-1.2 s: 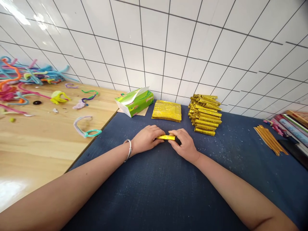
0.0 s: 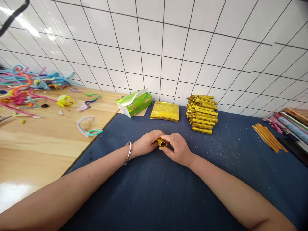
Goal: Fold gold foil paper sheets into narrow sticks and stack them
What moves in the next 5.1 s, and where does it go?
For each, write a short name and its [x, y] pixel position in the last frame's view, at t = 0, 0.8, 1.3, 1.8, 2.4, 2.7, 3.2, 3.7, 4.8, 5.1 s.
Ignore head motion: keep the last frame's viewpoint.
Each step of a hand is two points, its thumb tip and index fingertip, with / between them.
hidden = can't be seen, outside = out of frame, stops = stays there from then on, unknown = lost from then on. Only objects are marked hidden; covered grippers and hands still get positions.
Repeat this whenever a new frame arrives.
folded gold foil stick: [162, 142] [161, 139] [159, 135] [162, 133] [162, 134] [162, 134] [164, 131] [164, 132] [163, 135] [163, 134]
left hand: [159, 142]/[165, 141] [158, 139]/[159, 139] [162, 138]/[158, 137] [160, 138]/[161, 131] [158, 136]/[158, 133] [159, 136]/[159, 133] [157, 133]/[157, 128] [158, 134]/[160, 129] [158, 135]/[159, 133] [158, 135]/[160, 133]
right hand: [162, 148]/[161, 137] [166, 143]/[163, 142] [166, 142]/[168, 131] [170, 136]/[168, 131] [169, 137]/[168, 133] [168, 136]/[166, 132] [173, 134]/[169, 129] [170, 136]/[166, 130] stops

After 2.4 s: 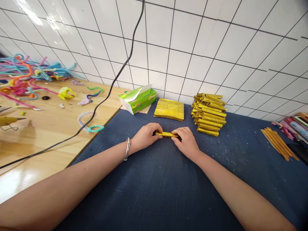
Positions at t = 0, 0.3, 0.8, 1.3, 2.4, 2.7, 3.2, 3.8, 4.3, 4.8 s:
folded gold foil stick: [167, 134] [166, 134] [169, 131] [169, 132] [167, 135] [168, 135] [167, 137] [172, 137] [173, 138] [166, 132]
left hand: [162, 136]/[162, 133] [162, 136]/[162, 132] [161, 133]/[161, 127] [162, 134]/[165, 129] [162, 136]/[162, 133] [162, 136]/[164, 133] [166, 140]/[168, 136] [166, 136]/[167, 129] [165, 134]/[165, 132] [160, 134]/[163, 131]
right hand: [174, 137]/[172, 134] [173, 137]/[171, 132] [177, 135]/[174, 129] [175, 137]/[171, 130] [175, 138]/[171, 130] [174, 137]/[171, 132] [172, 141]/[169, 133] [181, 132]/[178, 127] [185, 132]/[182, 129] [187, 131]/[183, 129]

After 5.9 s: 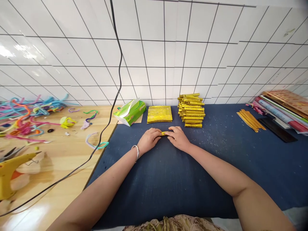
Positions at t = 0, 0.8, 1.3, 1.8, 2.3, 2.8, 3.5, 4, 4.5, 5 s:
folded gold foil stick: [163, 133] [163, 134] [164, 135] [165, 137] [164, 136] [165, 137] [191, 108] [248, 116] [217, 117] [217, 119]
right hand: [170, 137]/[165, 133] [169, 137]/[166, 132] [167, 138]/[165, 134] [167, 139]/[165, 136] [167, 139]/[164, 136] [167, 140]/[165, 136] [195, 114]/[193, 108] [250, 116]/[248, 115] [222, 117]/[222, 113] [226, 114]/[226, 111]

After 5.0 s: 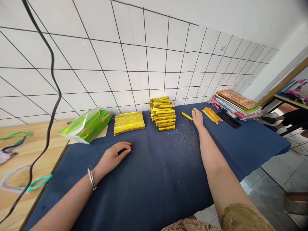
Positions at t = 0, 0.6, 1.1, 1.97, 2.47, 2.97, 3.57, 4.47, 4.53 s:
folded gold foil stick: [187, 117] [185, 115] [186, 108] [156, 96] hidden hidden hidden hidden hidden
gold foil paper sheet: hidden hidden hidden hidden hidden [125, 120] [117, 113] [131, 145] [132, 144]
left hand: [130, 151]/[131, 150] [130, 151]/[132, 150] [129, 149]/[131, 150] [127, 148]/[129, 150] [122, 145]/[125, 145] [107, 135]/[112, 135] [95, 139]/[101, 136] [130, 151]/[131, 140] [130, 151]/[132, 140]
right hand: [193, 112]/[193, 108] [185, 118]/[186, 113] [188, 110]/[187, 106] [159, 94]/[159, 96] [134, 108]/[135, 107] [124, 124]/[124, 119] [125, 124]/[122, 117] [130, 152]/[131, 139] [131, 152]/[131, 139]

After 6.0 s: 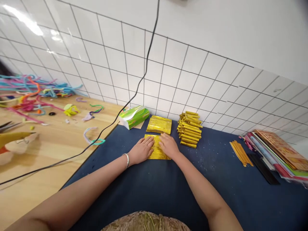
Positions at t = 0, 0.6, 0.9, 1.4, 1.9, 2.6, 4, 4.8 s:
gold foil paper sheet: [157, 147] [156, 145] [156, 145] [155, 145] [155, 146] [156, 146] [154, 146] [155, 136]
stack of gold foil sheets: [159, 125] [159, 121] [161, 119] [160, 121] [159, 124] [159, 125] [161, 124] [161, 124]
left hand: [154, 150]/[157, 142] [153, 149]/[156, 141] [152, 149]/[155, 140] [152, 148]/[154, 140] [152, 148]/[154, 140] [153, 148]/[155, 140] [150, 143]/[152, 136] [139, 138]/[143, 138]
right hand: [160, 142]/[159, 137] [163, 129]/[158, 124] [166, 123]/[162, 119] unknown

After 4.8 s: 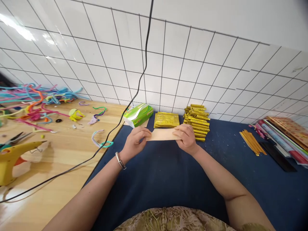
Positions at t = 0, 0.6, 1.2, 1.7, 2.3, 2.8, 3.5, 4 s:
gold foil paper sheet: [164, 134] [164, 143] [164, 139] [164, 138] [163, 138] [163, 137] [162, 136] [160, 137]
left hand: [148, 137]/[151, 137] [154, 161]/[158, 153] [156, 139]/[153, 140] [154, 139]/[154, 138] [155, 138]/[152, 134] [154, 136]/[152, 136] [153, 132]/[155, 132] [150, 131]/[150, 134]
right hand: [177, 136]/[172, 134] [175, 152]/[171, 151] [172, 136]/[173, 138] [170, 135]/[173, 135] [170, 135]/[173, 132] [171, 135]/[173, 135] stops

